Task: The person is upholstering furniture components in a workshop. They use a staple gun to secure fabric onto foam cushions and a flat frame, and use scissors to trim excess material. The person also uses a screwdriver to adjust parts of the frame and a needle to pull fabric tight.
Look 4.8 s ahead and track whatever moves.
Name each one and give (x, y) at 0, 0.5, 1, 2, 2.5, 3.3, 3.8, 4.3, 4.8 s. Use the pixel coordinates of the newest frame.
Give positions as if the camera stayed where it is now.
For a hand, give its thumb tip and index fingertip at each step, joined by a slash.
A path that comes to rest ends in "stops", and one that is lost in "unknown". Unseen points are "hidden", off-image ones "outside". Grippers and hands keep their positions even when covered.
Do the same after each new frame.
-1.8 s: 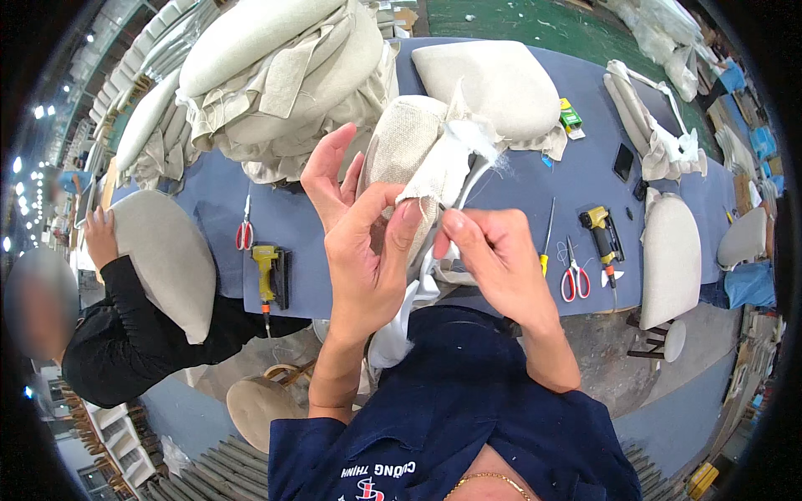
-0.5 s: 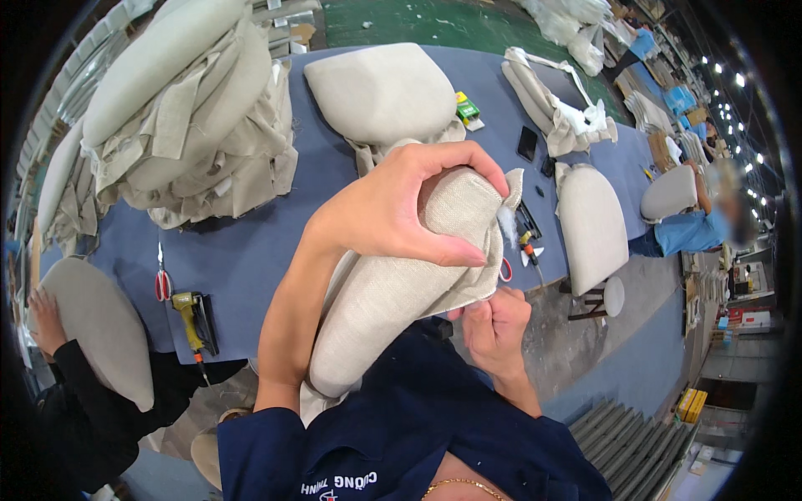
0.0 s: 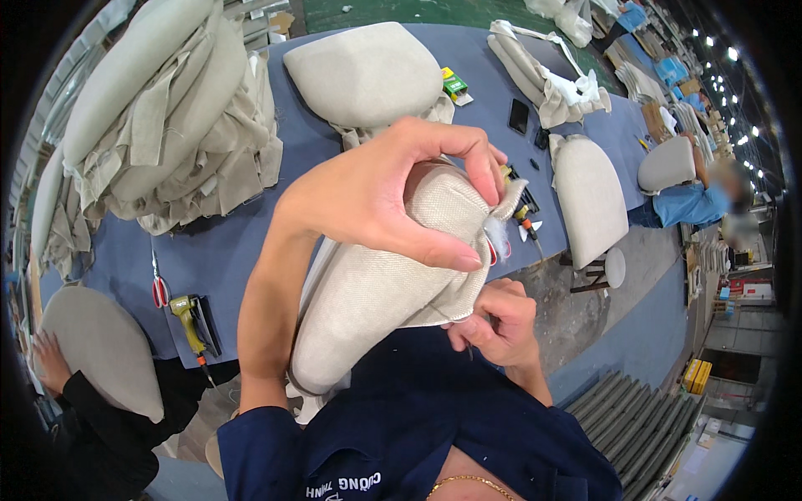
beige fabric-covered seat cushion: (386, 278) (399, 272) (396, 283) (380, 278) (380, 289) (353, 258) (377, 272) (379, 261) (383, 262)
left hand: (463, 265)/(487, 203) (477, 295)/(495, 232) (450, 289)/(470, 229) (431, 262)/(456, 198) (440, 271)/(463, 212) (442, 170)/(456, 157) (493, 209)/(511, 181) (461, 208)/(483, 172) (464, 205)/(483, 171)
right hand: (459, 310)/(452, 322) (462, 333)/(454, 328) (444, 338)/(445, 337) (429, 329)/(433, 327) (431, 330)/(436, 329) (457, 234)/(457, 261) (492, 234)/(482, 265) (444, 285)/(457, 300) (443, 278)/(445, 297)

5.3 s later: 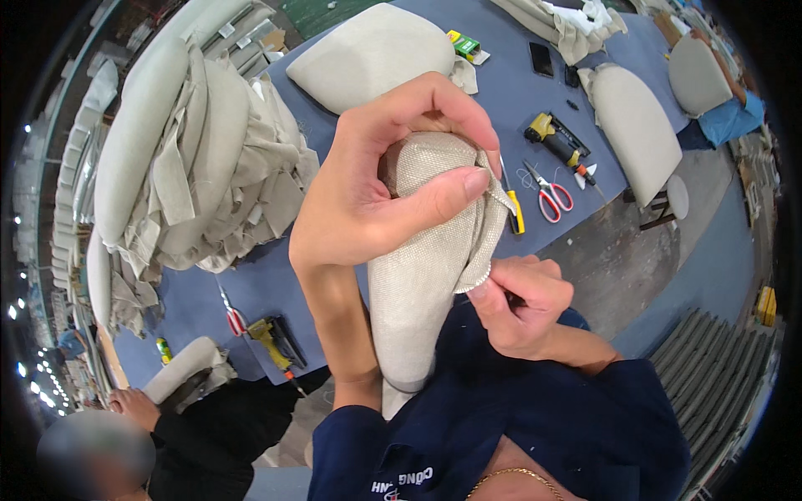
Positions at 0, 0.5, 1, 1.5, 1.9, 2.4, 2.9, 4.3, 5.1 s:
beige fabric-covered seat cushion: (426, 257) (429, 259) (409, 262) (393, 277) (393, 280) (390, 275) (392, 276) (407, 279) (398, 281)
left hand: (481, 191)/(484, 148) (487, 186)/(486, 146) (463, 190)/(465, 152) (438, 233)/(444, 175) (442, 231)/(446, 177) (445, 232)/(443, 175) (446, 230)/(443, 179) (475, 232)/(470, 185) (462, 239)/(457, 183)
right hand: (467, 279)/(469, 285) (468, 287)/(457, 290) (462, 293)/(456, 292) (467, 297)/(459, 296) (475, 295)/(467, 293) (467, 291)/(459, 291) (465, 291)/(456, 287) (480, 286)/(482, 285) (481, 293)/(478, 289)

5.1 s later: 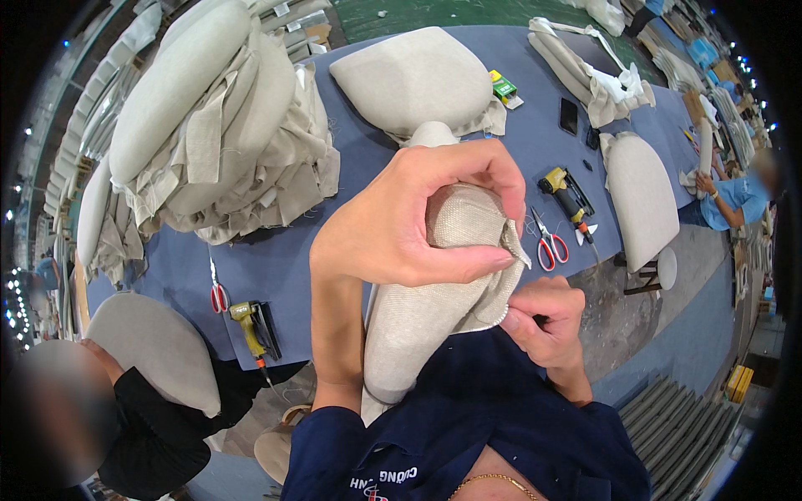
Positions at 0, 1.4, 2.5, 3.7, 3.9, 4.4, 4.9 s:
beige fabric-covered seat cushion: (429, 288) (435, 295) (373, 324) (380, 278) (373, 269) (359, 279) (344, 336)
long metal needle: hidden (515, 298) hidden hidden hidden hidden (374, 331)
left hand: (500, 262)/(509, 215) (468, 299)/(493, 222) (393, 385)/(329, 407) (294, 406)/(275, 393) (262, 398)/(246, 380) (260, 398)/(250, 385) (258, 378)/(269, 379)
right hand: (493, 314)/(489, 311) (522, 317)/(514, 319) (491, 198)/(487, 180) (492, 244)/(489, 231) (490, 236)/(491, 224) (524, 231)/(526, 232) (414, 307)/(408, 298)

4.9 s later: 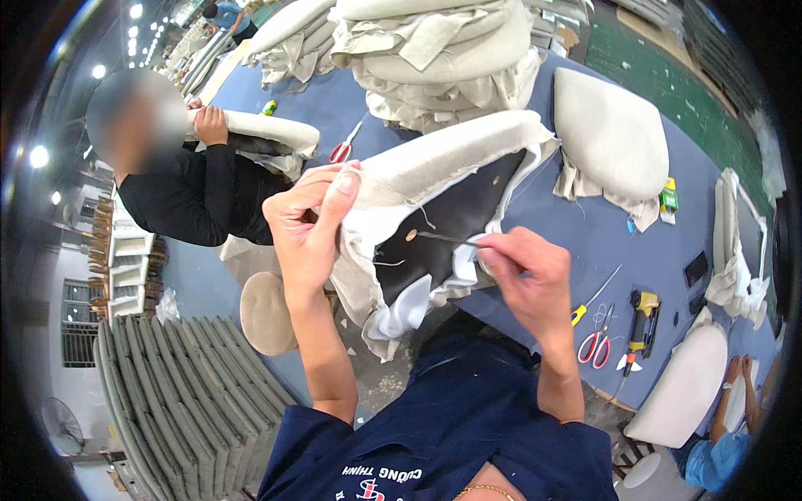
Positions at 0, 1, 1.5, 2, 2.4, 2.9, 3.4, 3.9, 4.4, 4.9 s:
beige fabric-covered seat cushion: (432, 213) (463, 217) (472, 191) (473, 189) (474, 204) (430, 185) (464, 173) (491, 248) stops
long metal needle: (449, 238) (491, 249) (519, 256) (536, 235) (562, 193) hidden hidden hidden (529, 330) (529, 330)
left hand: (353, 181)/(355, 192) (454, 278)/(451, 258) (432, 236)/(426, 219) (459, 216)/(449, 198) (489, 166)/(483, 151) (430, 172)/(397, 120) (486, 145)/(506, 102) (455, 306)/(490, 303) (495, 401)/(500, 391) (491, 419)/(501, 406)
right hand: (488, 249)/(490, 239) (486, 264)/(491, 253) (568, 343)/(575, 343) (559, 338)/(560, 339) (554, 347)/(556, 346) (512, 347)/(513, 340) (503, 381)/(506, 382) (503, 388)/(505, 381) (506, 405)/(513, 398) (501, 413)/(508, 414)

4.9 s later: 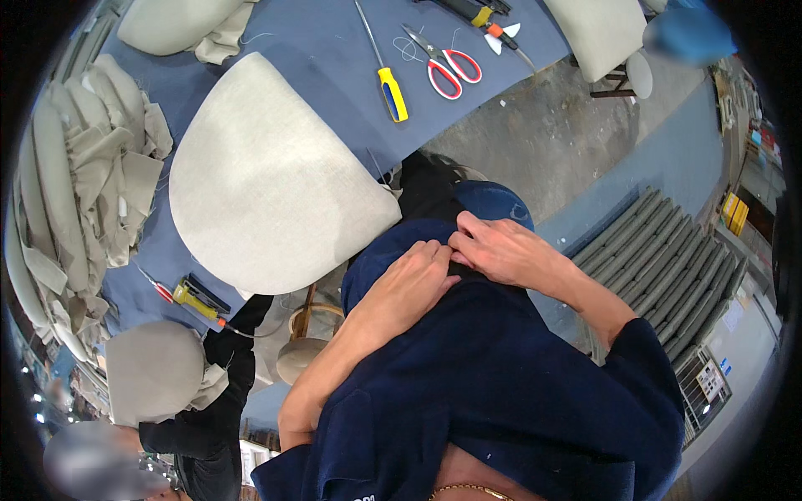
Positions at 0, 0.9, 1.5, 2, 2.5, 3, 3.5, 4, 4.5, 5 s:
left hand: (456, 280)/(448, 257) (469, 232)/(461, 218) (416, 216)/(416, 204) (415, 216)/(416, 205) (420, 218)/(417, 209) (424, 248)/(421, 235) (419, 251)/(422, 233) (356, 234)/(367, 227) (310, 258)/(306, 250) (257, 287)/(247, 296)
right hand: (457, 259)/(465, 247) (501, 297)/(505, 266) (527, 265)/(509, 255) (434, 191)/(425, 173) (431, 210)/(434, 202) (461, 209)/(467, 198) (513, 165)/(508, 152) (520, 252)/(512, 245) (520, 201)/(511, 189) (357, 160)/(354, 126)

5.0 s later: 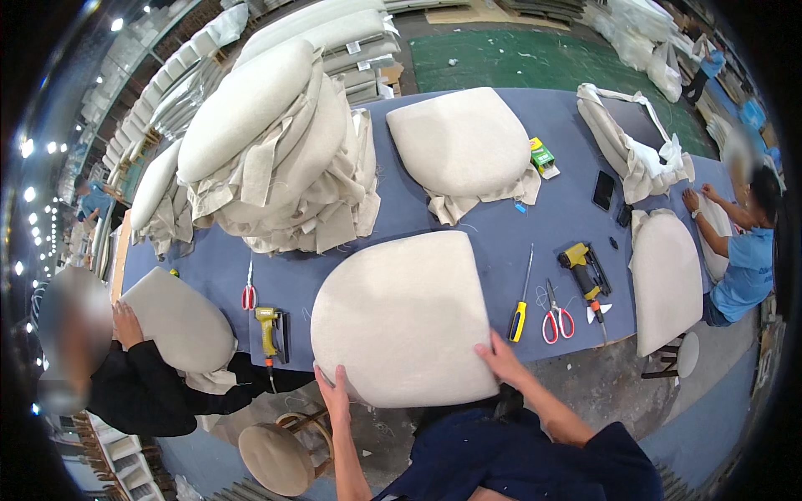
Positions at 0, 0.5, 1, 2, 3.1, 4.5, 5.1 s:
beige fabric-covered seat cushion: (405, 322) (407, 265) (422, 303) (465, 329) (370, 275) (408, 265) (423, 281)
yellow pneumatic staple gun: (584, 271) (584, 271) (584, 271) (584, 271) (584, 271) (486, 251) (527, 242)
long metal needle: (484, 350) (488, 343) (495, 332) hidden hidden hidden hidden
left hand: (340, 369)/(317, 367) (353, 324)/(312, 289) (389, 370)/(371, 316) (538, 322)/(553, 296) (369, 196)/(344, 155) (444, 162)/(440, 169) (476, 203)/(490, 165)
right hand: (477, 347)/(485, 326) (500, 204)/(477, 212) (508, 231)/(486, 234) (540, 302)/(543, 308) (537, 304)/(545, 287) (467, 268)/(475, 253) (505, 255)/(517, 238)

